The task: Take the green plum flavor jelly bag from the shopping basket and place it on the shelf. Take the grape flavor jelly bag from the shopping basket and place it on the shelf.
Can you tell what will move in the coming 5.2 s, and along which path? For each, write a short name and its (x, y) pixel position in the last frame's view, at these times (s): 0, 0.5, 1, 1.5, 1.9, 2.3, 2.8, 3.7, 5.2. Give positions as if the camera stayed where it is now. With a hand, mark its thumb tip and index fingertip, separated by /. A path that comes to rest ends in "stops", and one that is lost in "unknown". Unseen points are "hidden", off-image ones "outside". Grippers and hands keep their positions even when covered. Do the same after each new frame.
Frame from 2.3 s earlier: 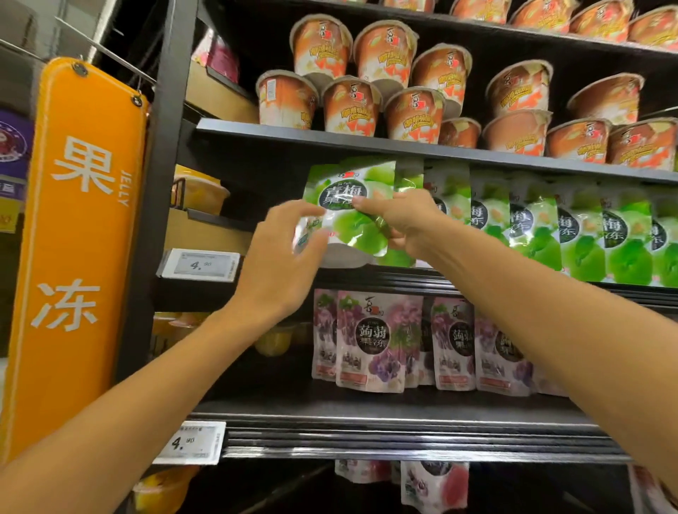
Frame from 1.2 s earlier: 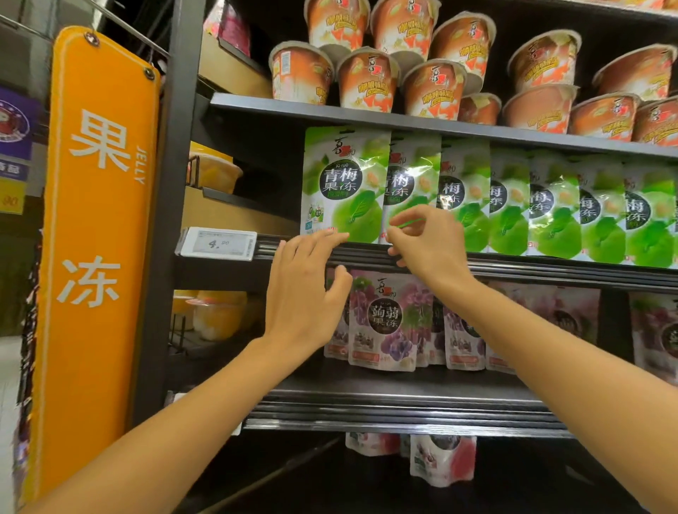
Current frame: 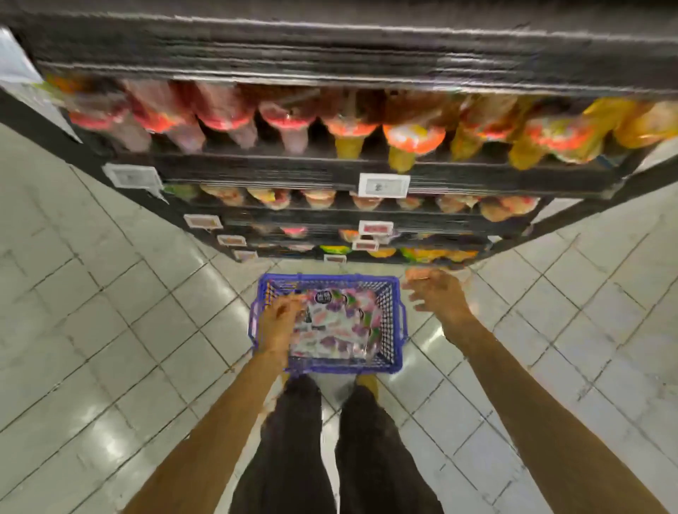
pink grape jelly bag: hidden (350, 308) (350, 307) (359, 315) (416, 266) (637, 129) hidden hidden hidden
pink grape jelly bag: (323, 307) (323, 307) (322, 305) (313, 309) (317, 258) (325, 92) hidden hidden hidden
left hand: (295, 306)/(303, 305) (310, 336)/(313, 335) (326, 304)/(313, 306) (313, 331)/(314, 323) (313, 297)/(306, 265) (293, 140)/(297, 81) unknown
right hand: (412, 284)/(408, 282) (372, 329)/(369, 327) (345, 311)/(347, 311) (358, 333)/(355, 327) (414, 287)/(414, 289) (555, 196)/(569, 179) unknown

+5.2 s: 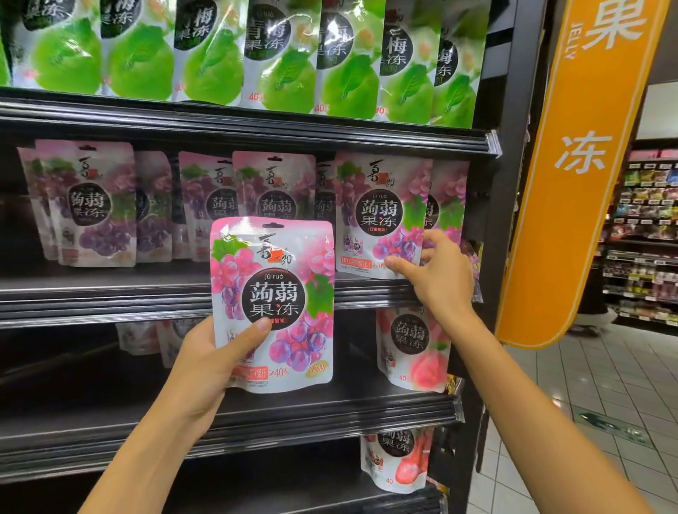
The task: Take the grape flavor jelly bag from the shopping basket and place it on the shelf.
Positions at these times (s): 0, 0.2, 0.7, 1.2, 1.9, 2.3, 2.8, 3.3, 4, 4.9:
pink grape jelly bag: (381, 215) (381, 215) (402, 215) stops
pink grape jelly bag: (273, 304) (280, 299) (320, 263) (331, 214) (343, 216) (347, 212) stops
left hand: (265, 325)/(269, 310) (277, 317)/(276, 306) (303, 256)/(308, 264) (328, 268)/(328, 238) (331, 275)/(334, 242) (280, 303)/(296, 289) outside outside outside outside
right hand: (384, 253)/(414, 238) (386, 253)/(415, 242) (337, 274)/(338, 266) (351, 234)/(359, 217) (385, 250)/(386, 236) (354, 291)/(347, 279) outside outside outside outside

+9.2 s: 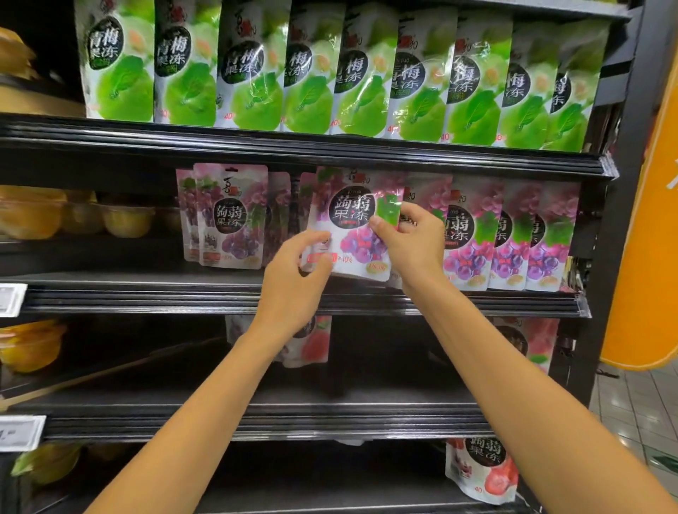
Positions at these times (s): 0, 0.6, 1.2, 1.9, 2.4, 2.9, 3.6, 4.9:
left hand: (329, 252)/(329, 230) (338, 289)/(345, 259) (332, 290)/(344, 273) outside outside outside outside outside
right hand: (371, 220)/(378, 210) (383, 254)/(394, 237) (380, 268)/(388, 258) (304, 486)/(300, 489) outside outside outside outside

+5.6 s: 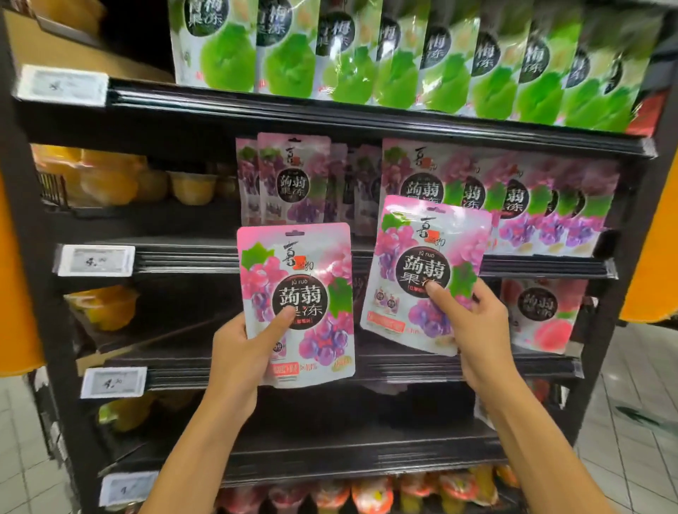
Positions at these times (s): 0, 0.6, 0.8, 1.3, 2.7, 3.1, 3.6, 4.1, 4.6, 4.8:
pink grape jelly bag: (426, 274) (377, 191) (368, 194) (367, 193) (381, 187) stops
pink grape jelly bag: (298, 304) (297, 288) (294, 286) (295, 290) (331, 190) (330, 193) (324, 191) (325, 191) (320, 203) (320, 203)
left hand: (293, 313)/(285, 310) (291, 294)/(282, 293) (290, 293)/(280, 291) (293, 298)/(283, 295) (309, 216)/(302, 197) (318, 251)/(316, 224) (320, 255)/(313, 225) (325, 261)/(317, 229) (302, 390)/(309, 383) outside
right hand: (429, 287)/(434, 276) (379, 194)/(386, 193) (371, 197)/(385, 196) (387, 226)/(406, 203) (346, 195)/(349, 195) (357, 204)/(364, 197) (353, 223)/(354, 218) (354, 230)/(358, 222) (348, 376)/(345, 382) outside

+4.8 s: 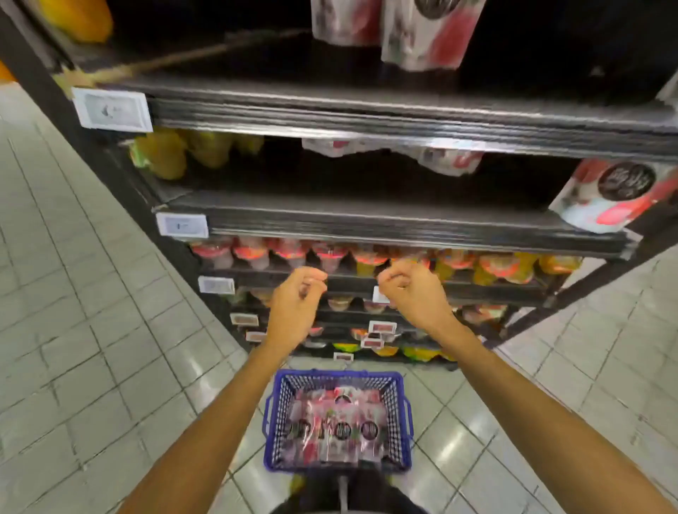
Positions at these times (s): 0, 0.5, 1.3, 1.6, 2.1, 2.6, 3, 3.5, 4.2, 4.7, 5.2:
pink grape jelly bag: (341, 432) (341, 432) (341, 429) (337, 429) (338, 432) (360, 381) (389, 302) (385, 124) outside outside outside
pink grape jelly bag: hidden hidden (292, 422) (303, 422) (308, 429) (310, 386) (303, 308) (226, 126) outside outside outside
left hand: (318, 285)/(326, 282) (303, 429)/(309, 424) (305, 440)/(290, 432) (318, 436)/(305, 429) (316, 441)/(304, 436) (318, 399)/(310, 389) (311, 335)/(297, 317) (209, 166)/(215, 148) outside outside outside
right hand: (382, 278)/(380, 288) (360, 418)/(360, 421) (341, 437)/(350, 440) (335, 434)/(342, 441) (333, 445)/(340, 444) (358, 390)/(356, 395) (383, 327)/(386, 340) (378, 169)/(388, 186) outside outside outside

